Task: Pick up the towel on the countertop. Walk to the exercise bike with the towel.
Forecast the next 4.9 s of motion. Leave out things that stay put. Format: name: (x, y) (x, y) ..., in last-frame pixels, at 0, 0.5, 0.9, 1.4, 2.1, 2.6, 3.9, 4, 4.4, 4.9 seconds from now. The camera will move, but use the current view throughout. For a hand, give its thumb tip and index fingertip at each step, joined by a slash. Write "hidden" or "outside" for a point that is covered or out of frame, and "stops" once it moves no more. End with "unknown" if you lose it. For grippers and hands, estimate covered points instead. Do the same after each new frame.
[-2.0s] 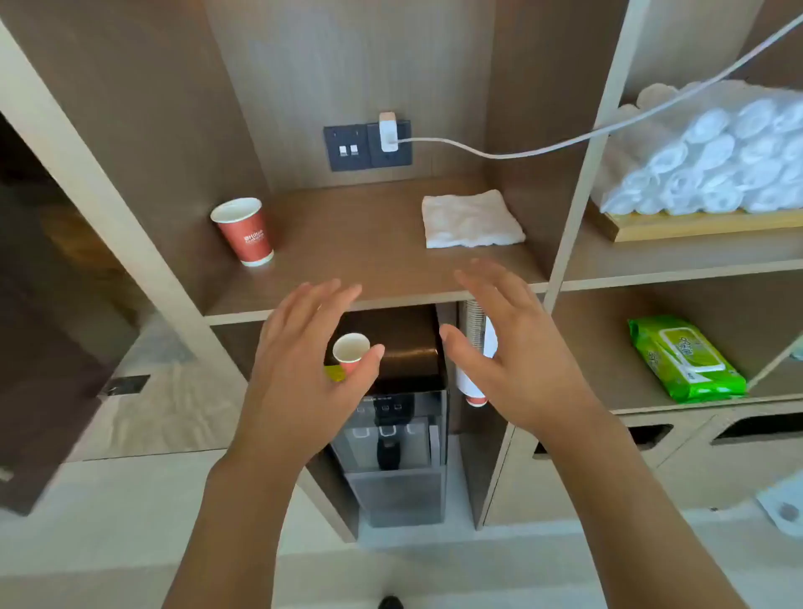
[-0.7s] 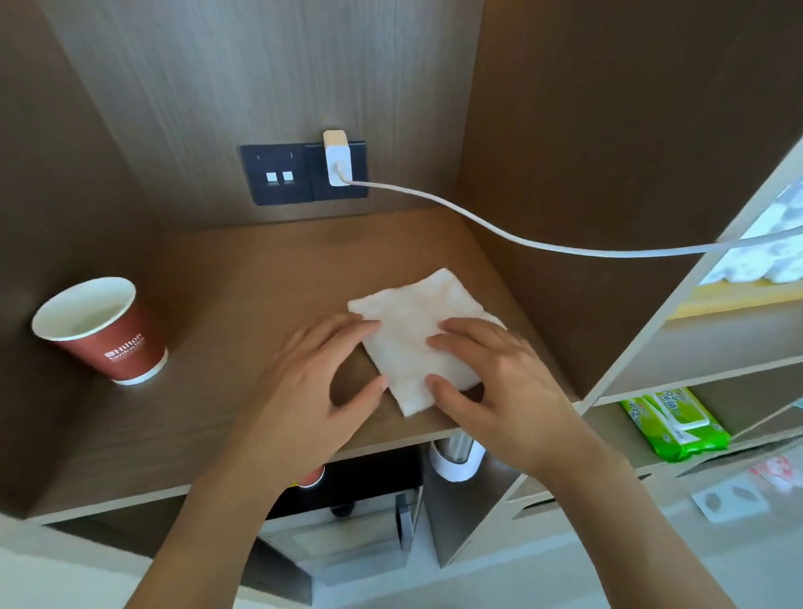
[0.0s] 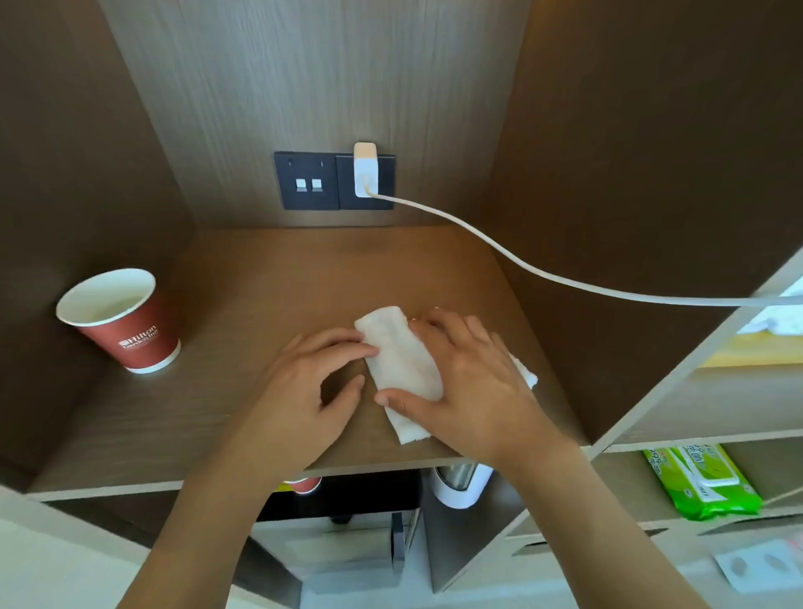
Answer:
small white towel: (412, 370) (404, 389) (390, 412) outside hidden hidden hidden hidden hidden hidden
left hand: (358, 380)/(380, 354) (318, 386)/(330, 365) (311, 452)/(304, 407) outside/(45, 607) unknown
right hand: (383, 386)/(409, 322) (387, 398)/(401, 373) (370, 413)/(397, 400) (179, 592)/(218, 522) unknown

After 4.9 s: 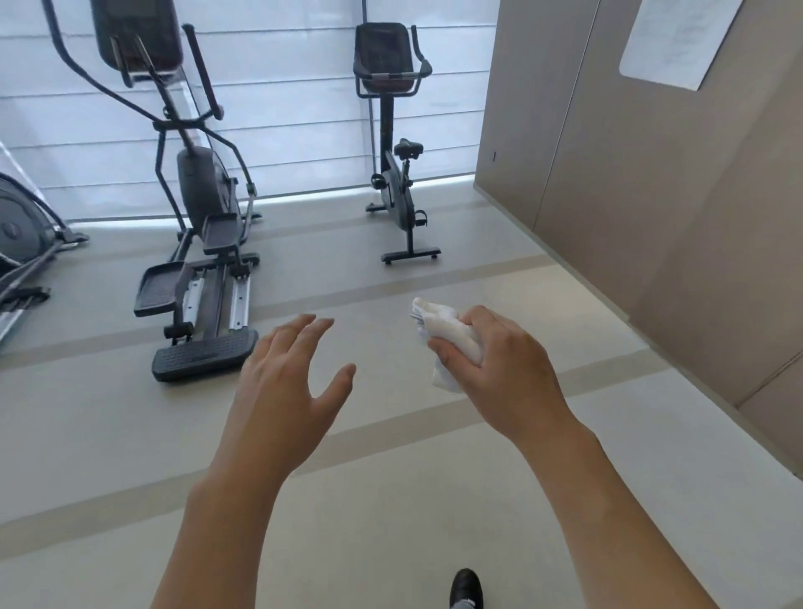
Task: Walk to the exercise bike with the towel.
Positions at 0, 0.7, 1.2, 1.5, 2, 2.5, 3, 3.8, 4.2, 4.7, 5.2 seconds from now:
small white towel: (448, 337) (501, 201) (466, 172) (420, 145) (373, 121) (371, 111) (384, 94) (338, 74) (333, 71) (352, 62) (366, 60)
left hand: (348, 366)/(328, 320) (451, 219)/(433, 195) (423, 183)/(412, 165) (380, 156)/(371, 142) (338, 134)/(329, 123) (341, 124)/(331, 115) (356, 100)/(348, 92) (314, 83)/(310, 76) (310, 82)/(306, 76) (333, 66)/(329, 62) (349, 65)/(346, 59)
right hand: (436, 341)/(461, 346) (495, 200)/(509, 208) (460, 171)/(473, 177) (415, 143)/(427, 149) (368, 120)/(380, 125) (367, 109)/(377, 115) (380, 93)/(387, 97) (335, 73)/(342, 78) (329, 71)/(336, 75) (349, 62)/(354, 65) (363, 59)/(368, 63)

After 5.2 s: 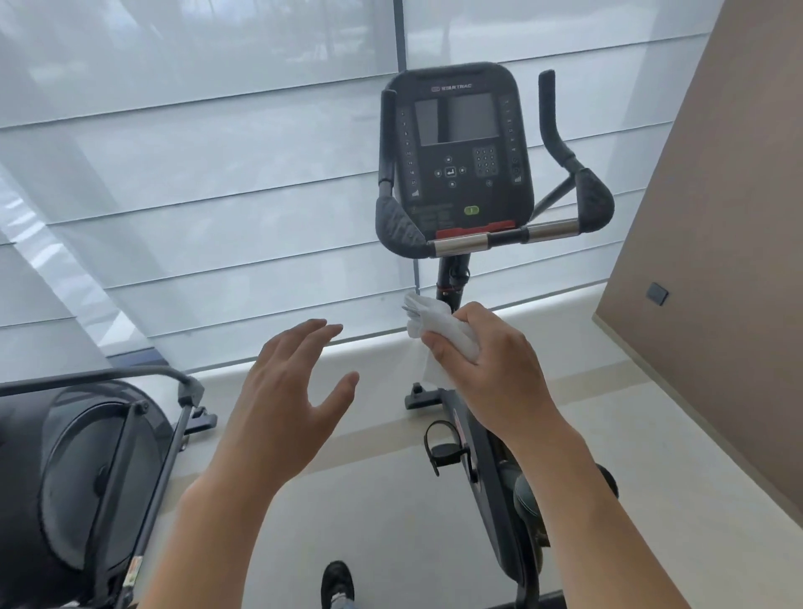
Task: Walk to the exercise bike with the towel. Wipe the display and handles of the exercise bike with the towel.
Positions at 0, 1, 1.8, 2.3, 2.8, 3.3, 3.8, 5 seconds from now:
small white towel: (440, 329) (378, 167) (406, 124) (388, 96) (381, 91) (385, 92) (383, 88) (381, 83)
left hand: (350, 375)/(340, 325) (330, 192)/(330, 170) (368, 157)/(366, 135) (376, 135)/(381, 114) (379, 125)/(384, 103) (379, 133)/(391, 125) (378, 136)/(385, 122) (378, 141)/(387, 128)
right hand: (430, 332)/(451, 338) (369, 163)/(384, 171) (399, 119)/(411, 128) (383, 91)/(396, 94) (375, 84)/(387, 83) (380, 88)/(389, 93) (379, 81)/(386, 87) (380, 79)/(381, 82)

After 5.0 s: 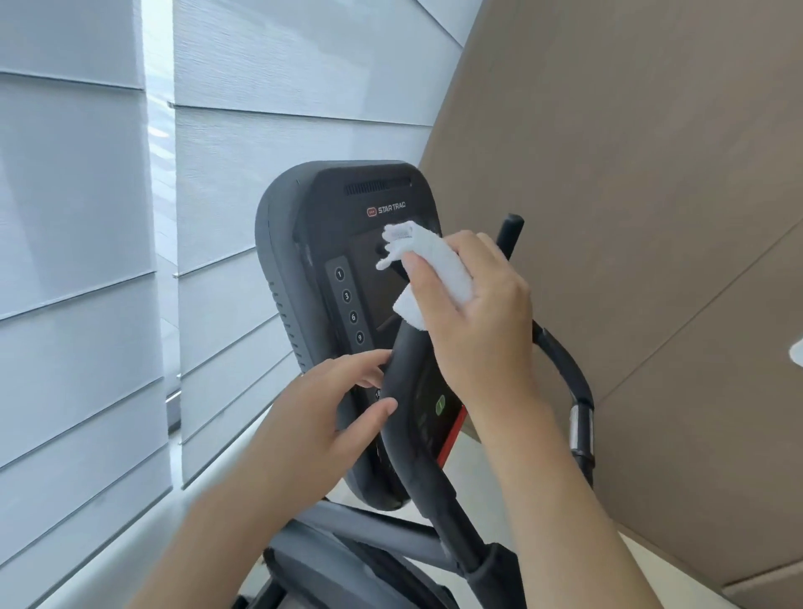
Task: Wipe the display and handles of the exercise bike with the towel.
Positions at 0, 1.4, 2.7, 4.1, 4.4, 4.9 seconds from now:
small white towel: (428, 267) (435, 305) (409, 328) (397, 347) (366, 416) (373, 435)
left hand: (390, 400)/(396, 356) (418, 343)/(425, 289) (389, 354)/(405, 318) (341, 385)/(378, 314) (333, 388)/(373, 343) (327, 376)/(363, 338)
right hand: (415, 252)/(424, 263) (467, 259)/(411, 292) (379, 338)/(401, 315) (379, 342)/(393, 340) (350, 423)/(362, 408) (364, 441)/(377, 452)

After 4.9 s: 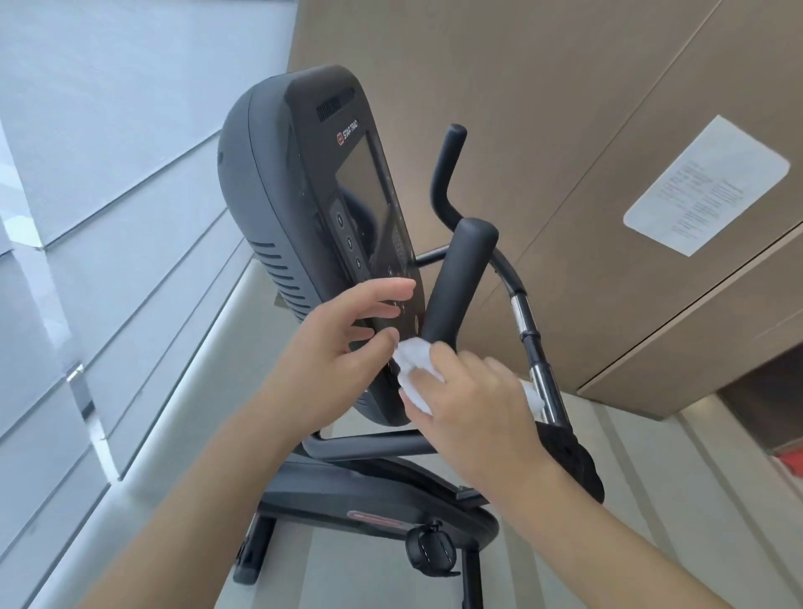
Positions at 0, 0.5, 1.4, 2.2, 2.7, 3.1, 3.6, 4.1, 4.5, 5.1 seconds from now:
small white towel: (422, 370) (444, 342) (481, 340) (521, 266) (505, 326) (472, 382) (461, 364) (450, 362) (453, 353) (476, 324)
left hand: (383, 331)/(415, 288) (412, 313)/(434, 263) (448, 287)/(454, 242) (447, 294)/(467, 254) (445, 292)/(449, 267) (446, 330)/(453, 291) (452, 328)/(456, 288) (444, 330)/(454, 295) (447, 327)/(453, 292) (446, 335)/(447, 297)
right hand: (415, 378)/(430, 383) (432, 355)/(433, 330) (485, 306)/(465, 314) (534, 245)/(513, 249) (516, 311)/(496, 318) (475, 374)/(474, 389) (476, 351)/(469, 377) (472, 330)/(468, 373) (464, 308)/(468, 361) (485, 272)/(490, 329)

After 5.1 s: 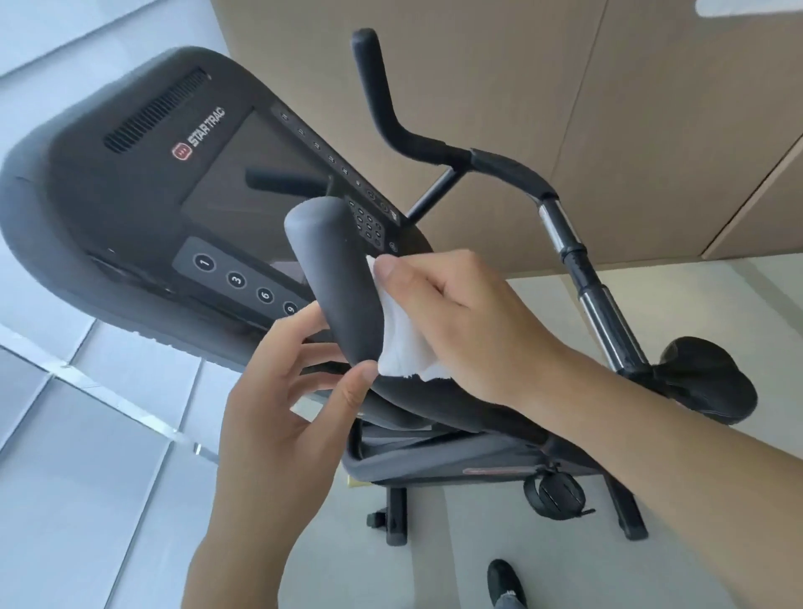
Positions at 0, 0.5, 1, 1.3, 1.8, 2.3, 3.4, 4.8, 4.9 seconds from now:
small white towel: (401, 333) (422, 342) (401, 320) (414, 347) (433, 352) (419, 351) (447, 359) (321, 369) (295, 298)
left hand: (369, 361)/(352, 310) (360, 326)/(324, 260) (363, 317)/(322, 277) (352, 324)/(311, 282) (362, 319)/(335, 263) (359, 324)/(320, 267) (354, 328)/(337, 276) (273, 389)/(267, 302) (270, 384)/(260, 283)
right hand: (385, 256)/(429, 327) (387, 278)/(443, 326) (399, 312)/(408, 320) (405, 342)/(423, 354) (406, 356)/(436, 351) (410, 351)/(434, 343) (439, 350)/(460, 351) (315, 376)/(344, 375) (283, 299)/(304, 296)

